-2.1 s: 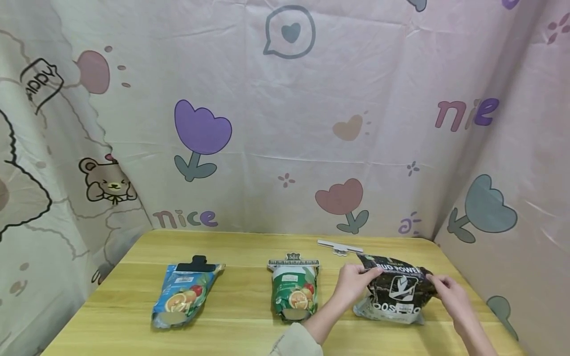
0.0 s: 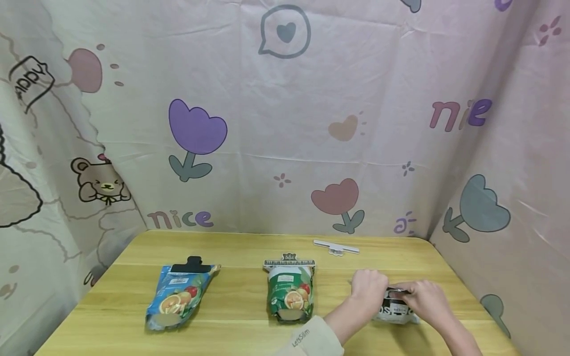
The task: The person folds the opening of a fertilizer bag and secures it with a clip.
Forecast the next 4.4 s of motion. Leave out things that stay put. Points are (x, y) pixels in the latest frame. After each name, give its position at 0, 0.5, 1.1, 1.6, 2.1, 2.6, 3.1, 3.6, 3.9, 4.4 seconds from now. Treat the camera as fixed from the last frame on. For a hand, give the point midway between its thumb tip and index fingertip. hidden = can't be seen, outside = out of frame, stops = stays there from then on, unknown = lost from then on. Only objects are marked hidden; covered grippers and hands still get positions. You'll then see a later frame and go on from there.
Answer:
right hand: (388, 296) (389, 296) (391, 292) (389, 291) (391, 287) (395, 286) (404, 285) (409, 285) (412, 286) (414, 290)

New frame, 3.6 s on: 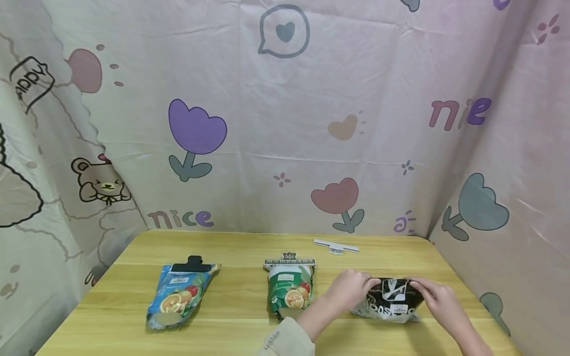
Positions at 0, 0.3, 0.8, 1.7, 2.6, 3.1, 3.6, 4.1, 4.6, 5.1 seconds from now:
left hand: (372, 286) (370, 286) (372, 284) (373, 293) (380, 297) (380, 294) (381, 290) (384, 293) (380, 292) (376, 289)
right hand: (409, 283) (412, 285) (413, 288) (393, 296) (389, 293) (392, 289) (392, 289) (400, 289) (411, 288) (418, 288)

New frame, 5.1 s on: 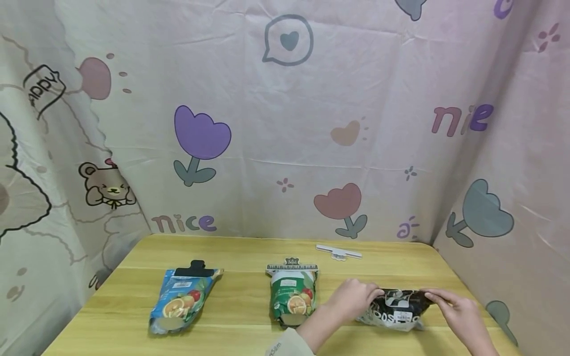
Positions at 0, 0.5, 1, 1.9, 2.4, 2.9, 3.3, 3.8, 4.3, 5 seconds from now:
black and white fertilizer bag: (395, 311) (393, 309) (380, 309) (354, 300) (353, 303) stops
white piano-pattern clip: (339, 252) (339, 252) (339, 252) (339, 252) (339, 252) (339, 252) (338, 252) (347, 260) (351, 266) (353, 264)
left hand: (379, 294) (374, 296) (354, 293) (324, 280) (324, 285) (326, 288) stops
right hand: (422, 294) (414, 300) (402, 304) (380, 296) (387, 276) (360, 252) (344, 258) (350, 269) (349, 270) (353, 263)

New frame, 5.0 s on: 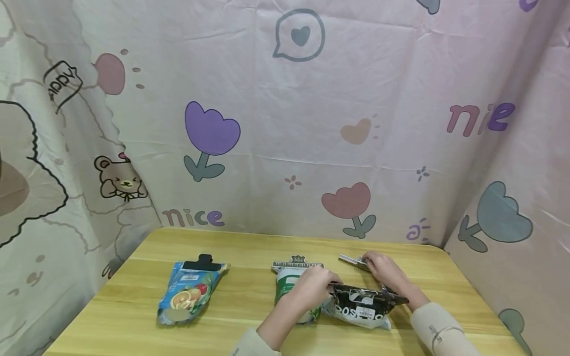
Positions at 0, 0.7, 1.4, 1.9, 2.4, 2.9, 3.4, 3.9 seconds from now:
white piano-pattern clip: (360, 264) (361, 259) (380, 243) (387, 249) (388, 265) (380, 275) (368, 283) (362, 283)
right hand: (360, 263) (360, 259) (385, 240) (397, 249) (399, 267) (388, 281) (371, 289) (366, 289)

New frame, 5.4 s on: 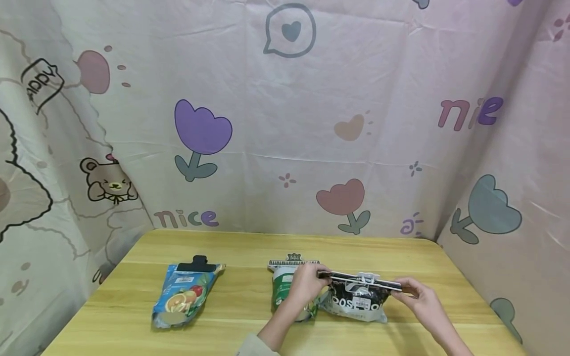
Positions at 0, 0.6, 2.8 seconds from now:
black and white fertilizer bag: (356, 300) (355, 299) (388, 286)
white piano-pattern clip: (366, 281) (365, 279) (382, 257)
left hand: (327, 281) (327, 279) (367, 307)
right hand: (387, 292) (382, 292) (404, 273)

